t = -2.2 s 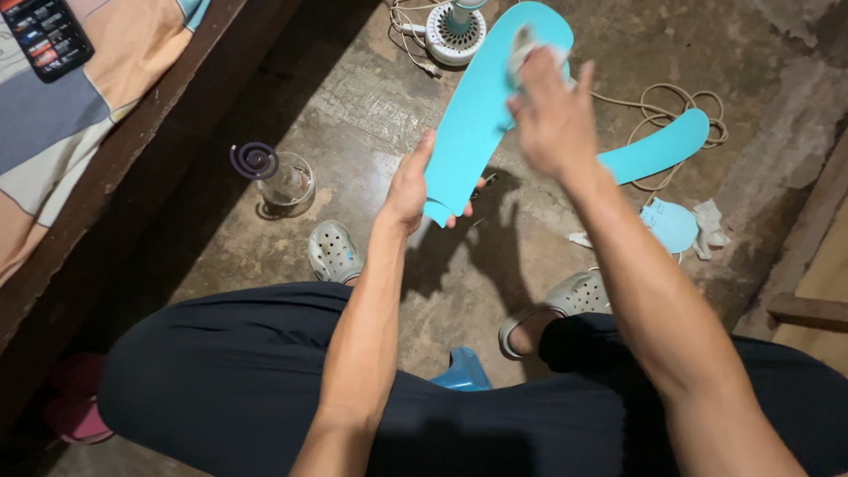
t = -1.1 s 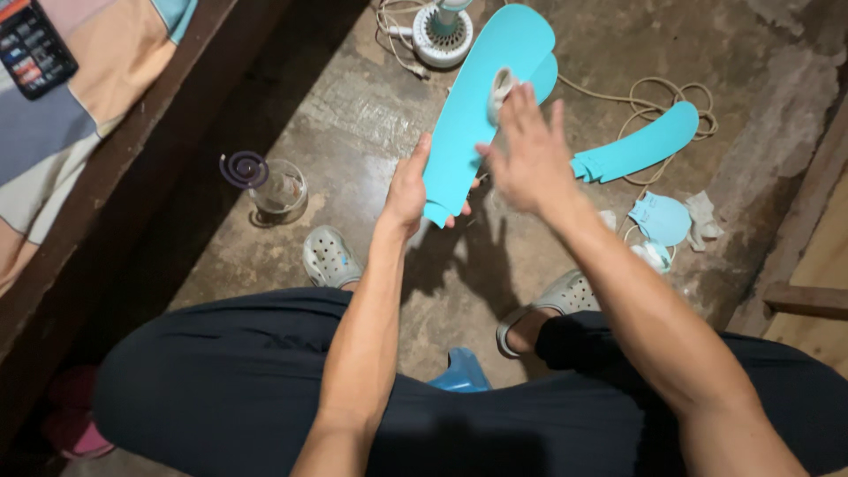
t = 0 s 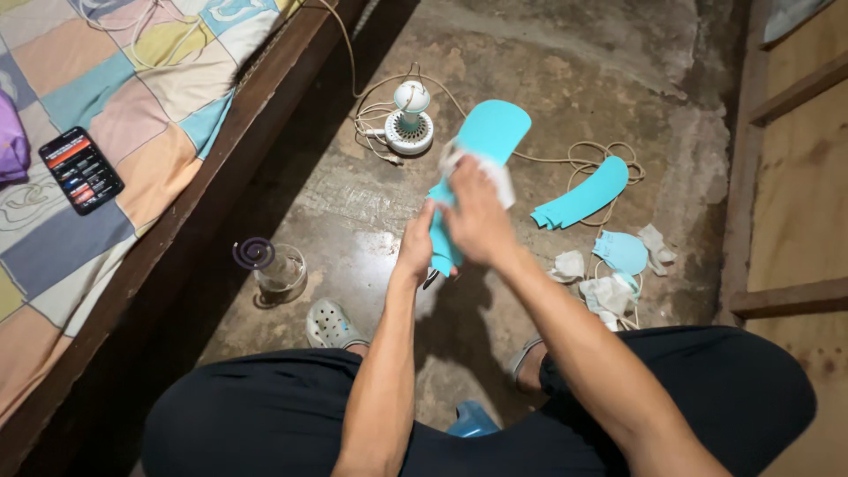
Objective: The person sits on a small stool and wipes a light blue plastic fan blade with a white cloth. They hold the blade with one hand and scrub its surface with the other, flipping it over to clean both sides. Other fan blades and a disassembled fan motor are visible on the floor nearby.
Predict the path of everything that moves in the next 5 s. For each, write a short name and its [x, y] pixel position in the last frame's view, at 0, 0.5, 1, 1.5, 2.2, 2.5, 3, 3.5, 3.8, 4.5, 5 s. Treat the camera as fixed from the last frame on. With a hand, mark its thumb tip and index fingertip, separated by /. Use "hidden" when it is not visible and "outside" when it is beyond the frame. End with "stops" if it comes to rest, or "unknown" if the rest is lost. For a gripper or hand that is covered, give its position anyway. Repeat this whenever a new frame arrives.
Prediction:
light blue fan blade: [470, 166] [454, 168] [476, 196] [465, 161] [471, 177] [453, 167] [455, 168] [390, 147] [407, 147] [397, 147] [400, 148]
white cloth: [480, 170] [470, 173] [528, 129] [471, 188] [509, 141] [464, 192] [467, 191] [468, 219] [455, 240] [438, 226] [440, 223]
left hand: [429, 203]/[456, 209] [415, 206]/[442, 214] [434, 211]/[468, 231] [416, 203]/[444, 203] [428, 204]/[466, 220] [410, 202]/[453, 218] [408, 200]/[449, 216] [426, 214]/[422, 200] [445, 223]/[431, 204] [424, 219]/[421, 205] [423, 217]/[420, 205]
right hand: [444, 206]/[463, 166] [436, 211]/[447, 176] [497, 152]/[504, 128] [435, 223]/[438, 215] [501, 148]/[518, 128] [458, 199]/[467, 186] [462, 198]/[481, 175] [472, 201]/[463, 209] [458, 206]/[449, 224] [449, 214]/[449, 206] [451, 214]/[453, 210]

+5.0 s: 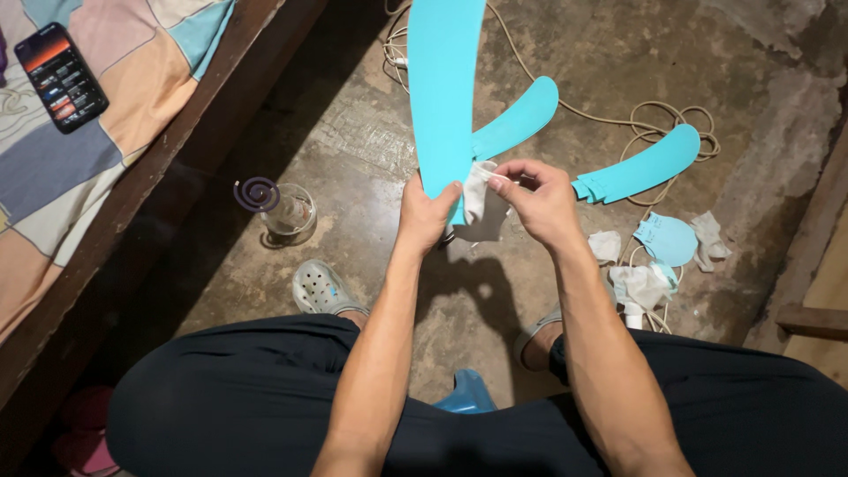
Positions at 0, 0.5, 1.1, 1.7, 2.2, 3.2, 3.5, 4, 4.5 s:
light blue fan blade: [443, 95] [467, 110] [483, 131] [523, 139] [540, 158] [523, 136] [530, 164] [518, 158] [527, 164]
white cloth: [478, 191] [490, 190] [492, 172] [510, 176] [599, 144] [504, 178] [592, 147] [561, 161] [613, 143]
left hand: [459, 182]/[457, 167] [473, 196]/[471, 182] [475, 209]/[480, 197] [489, 204]/[494, 208] [496, 214]/[495, 222] [447, 171]/[487, 199] [452, 175]/[482, 203] [447, 174]/[476, 206] [451, 175]/[478, 213]
right hand: [493, 182]/[495, 177] [510, 168]/[516, 153] [488, 181]/[479, 175] [496, 176]/[485, 181] [581, 131]/[569, 123] [491, 172]/[481, 176] [584, 132]/[581, 123] [543, 154]/[537, 148] [598, 126]/[588, 115]

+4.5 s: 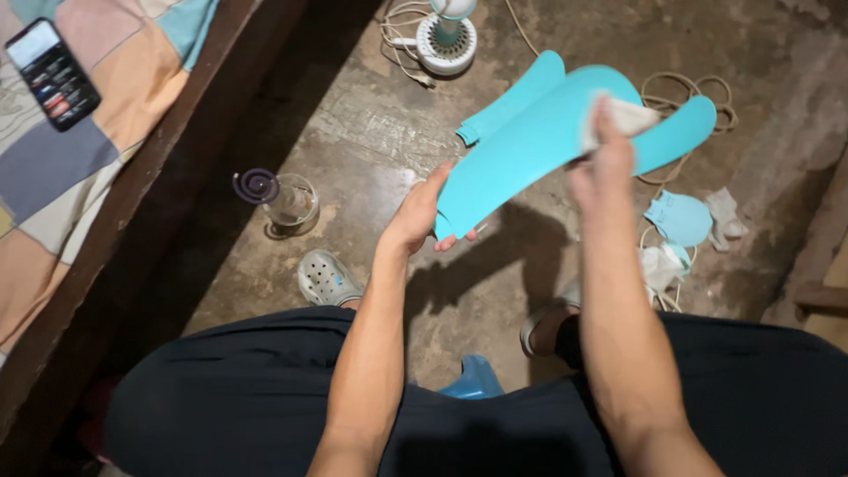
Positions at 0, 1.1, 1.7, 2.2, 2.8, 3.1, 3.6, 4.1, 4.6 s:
light blue fan blade: [525, 146] [487, 113] [486, 149] [348, 138] [398, 140] [401, 138] [403, 144] [488, 108] [535, 135]
white cloth: [615, 121] [458, 173] [598, 104] [484, 175] [481, 171] [483, 176] [471, 176] [530, 153] [581, 123]
left hand: [445, 161]/[474, 199] [403, 158]/[444, 190] [383, 156]/[415, 188] [329, 157]/[369, 106] [341, 143]/[428, 113] [344, 139]/[439, 120] [345, 138]/[435, 123] [449, 136]/[456, 134] [488, 165]/[487, 193]
right hand: [599, 104]/[589, 91] [442, 173]/[437, 174] [582, 100]/[575, 91] [471, 167]/[460, 160] [454, 168]/[457, 162] [456, 171]/[455, 166] [447, 184]/[444, 176] [510, 147]/[505, 140] [561, 115]/[553, 118]

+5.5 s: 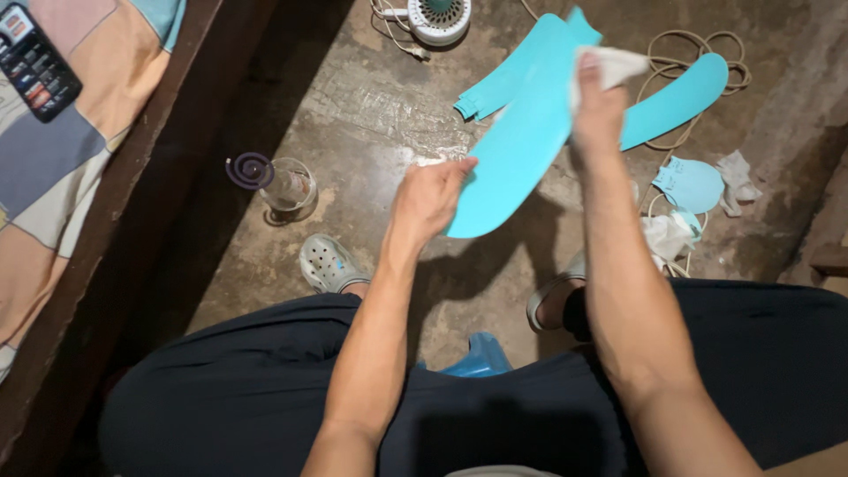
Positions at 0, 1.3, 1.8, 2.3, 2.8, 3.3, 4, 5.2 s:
light blue fan blade: [533, 130] [478, 106] [500, 121] [455, 99] [517, 144] [461, 105] [502, 145] [480, 109]
white cloth: [610, 70] [499, 143] [552, 92] [440, 190] [593, 89] [433, 206] [571, 100] [485, 172]
left hand: [471, 159]/[466, 173] [436, 140]/[432, 156] [449, 149]/[441, 170] [409, 129]/[404, 155] [460, 164]/[450, 185] [413, 135]/[407, 166] [450, 163]/[438, 186] [432, 141]/[426, 172]
right hand: [586, 61]/[567, 67] [478, 141]/[472, 146] [527, 88]/[520, 90] [437, 166]/[433, 164] [559, 82]/[546, 84] [430, 177]/[425, 178] [546, 91]/[535, 103] [473, 159]/[463, 159]

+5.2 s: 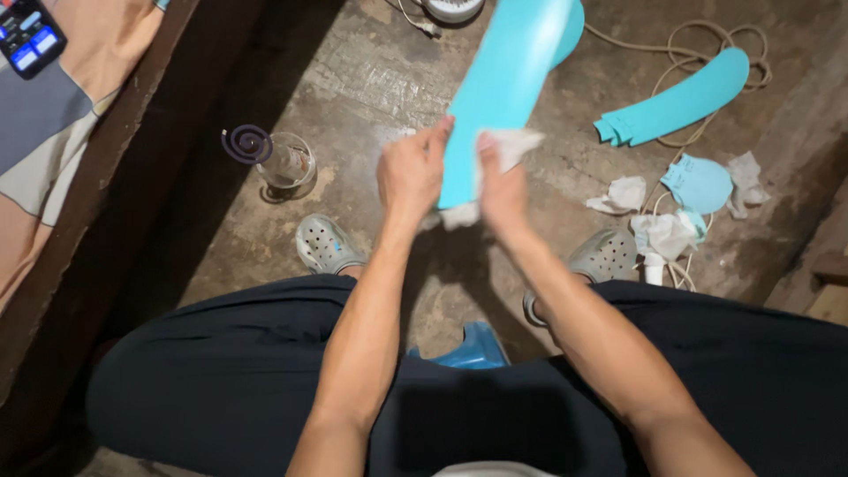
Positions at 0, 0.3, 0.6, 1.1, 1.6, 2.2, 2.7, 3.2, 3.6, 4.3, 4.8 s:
light blue fan blade: [501, 87] [480, 81] [543, 127] [464, 160] [463, 165] [430, 171] [421, 166] [419, 168] [432, 166] [378, 84] [410, 81]
white cloth: [501, 155] [452, 197] [609, 89] [528, 122] [529, 124] [532, 138] [525, 142] [523, 125] [527, 116] [501, 145] [470, 171]
left hand: [449, 119]/[440, 152] [440, 109]/[435, 136] [485, 149]/[476, 163] [481, 185]/[431, 99] [485, 180]/[451, 102] [452, 195]/[466, 121] [449, 191]/[459, 116] [443, 193]/[453, 119] [447, 200]/[465, 126] [352, 104]/[396, 66] [357, 88]/[457, 86]
right hand: [490, 141]/[478, 140] [443, 174]/[433, 165] [585, 79]/[569, 86] [511, 114]/[503, 119] [516, 113]/[497, 116] [518, 137]/[508, 134] [508, 131]/[501, 127] [504, 121]/[505, 124] [507, 112]/[514, 129] [487, 132]/[487, 120] [441, 173]/[443, 167]

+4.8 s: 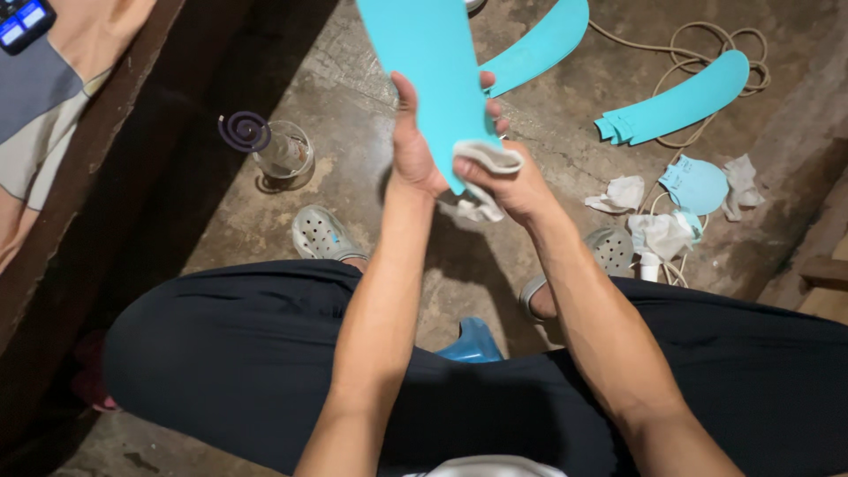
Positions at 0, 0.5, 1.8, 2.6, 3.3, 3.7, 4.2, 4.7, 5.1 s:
light blue fan blade: [432, 73] [423, 70] [415, 79] [520, 154] [502, 151] [521, 151] [548, 117] [468, 112] [473, 125]
white cloth: [485, 166] [474, 170] [461, 128] [591, 34] [582, 65] [553, 71] [515, 79] [473, 88] [511, 81]
left hand: [381, 77]/[479, 80] [366, 89]/[463, 74] [364, 86]/[438, 65] [487, 133]/[530, 168] [469, 127]/[508, 159] [476, 130]/[527, 171] [537, 183]/[502, 107] [436, 130]/[489, 129] [429, 121]/[490, 135]
right hand: [457, 166]/[457, 161] [451, 160]/[463, 162] [472, 137]/[488, 103] [541, 100]/[595, 28] [529, 116]/[557, 60] [594, 104]/[571, 98] [595, 91]/[577, 95] [449, 166]/[475, 100] [505, 132]/[505, 91]

